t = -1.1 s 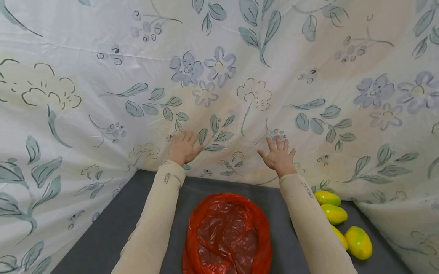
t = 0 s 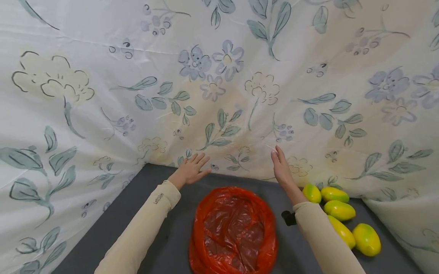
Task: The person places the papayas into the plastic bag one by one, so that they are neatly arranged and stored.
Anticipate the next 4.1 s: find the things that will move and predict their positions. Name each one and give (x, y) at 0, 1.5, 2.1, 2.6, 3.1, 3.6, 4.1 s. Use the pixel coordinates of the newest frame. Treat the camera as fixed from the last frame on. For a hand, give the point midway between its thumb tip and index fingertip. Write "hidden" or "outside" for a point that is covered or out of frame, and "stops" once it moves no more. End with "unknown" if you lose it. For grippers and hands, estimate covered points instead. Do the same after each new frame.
left hand: (211, 165) (214, 198) stops
right hand: (277, 148) (289, 192) (306, 193) (327, 192) (351, 195) (374, 200) unknown

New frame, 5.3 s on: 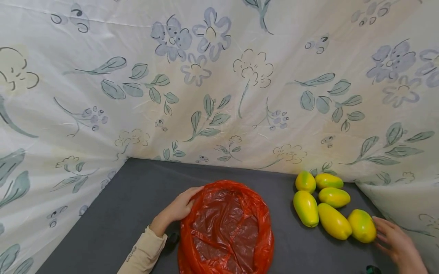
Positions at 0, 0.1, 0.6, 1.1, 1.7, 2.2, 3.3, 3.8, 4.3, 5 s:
yellow-green papaya: (362, 226) (361, 226) (359, 223) (362, 224) (368, 217) (373, 208) (346, 194) (331, 191) (317, 189) (299, 189)

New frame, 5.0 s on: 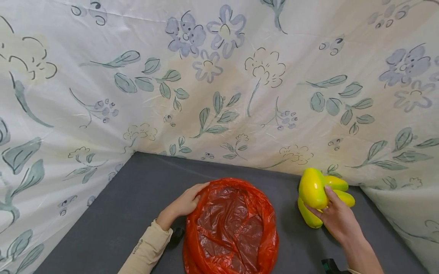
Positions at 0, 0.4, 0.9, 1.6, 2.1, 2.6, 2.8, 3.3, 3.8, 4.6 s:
yellow-green papaya: (313, 189) (299, 187) (285, 185) (263, 189) (251, 190) (245, 192) (242, 195) (232, 199) (221, 202) (222, 202)
left hand: (207, 191) (208, 191) (209, 191) (210, 192) (210, 192) (210, 192) (211, 193) (212, 194) stops
right hand: (322, 185) (307, 182) (292, 181) (270, 183) (257, 185) (252, 186) (248, 188) (238, 193) stops

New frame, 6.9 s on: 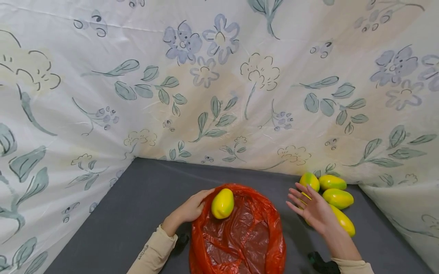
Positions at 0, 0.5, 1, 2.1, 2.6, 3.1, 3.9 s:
right hand: (304, 185) (323, 186) (338, 192) (363, 203) (371, 209) (377, 214) (359, 213)

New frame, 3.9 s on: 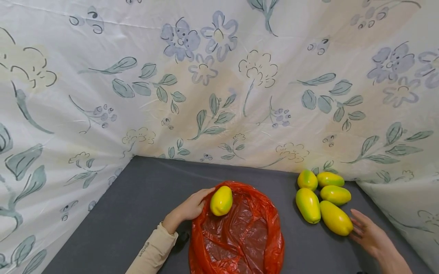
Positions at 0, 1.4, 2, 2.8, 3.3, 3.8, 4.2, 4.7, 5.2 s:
yellow-green papaya: (336, 218) (340, 220) (344, 216) (326, 212) (316, 212) (305, 211) (296, 210) (284, 212) (269, 213)
right hand: (357, 209) (352, 216) (354, 207) (337, 208) (326, 207) (316, 205) (306, 204) (294, 206) (279, 205)

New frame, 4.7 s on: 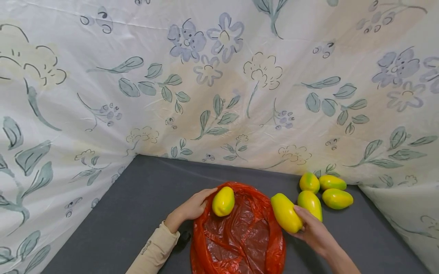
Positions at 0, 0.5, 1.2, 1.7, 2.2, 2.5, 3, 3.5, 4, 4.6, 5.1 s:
yellow-green papaya: (287, 213) (273, 214) (256, 214) (247, 216) (241, 222) (235, 228) (227, 233) (221, 236) (220, 237) (213, 237) (212, 237)
right hand: (296, 207) (281, 207) (264, 206) (253, 208) (248, 214) (242, 220) (231, 225) (225, 229) (225, 230) (221, 229) (219, 233)

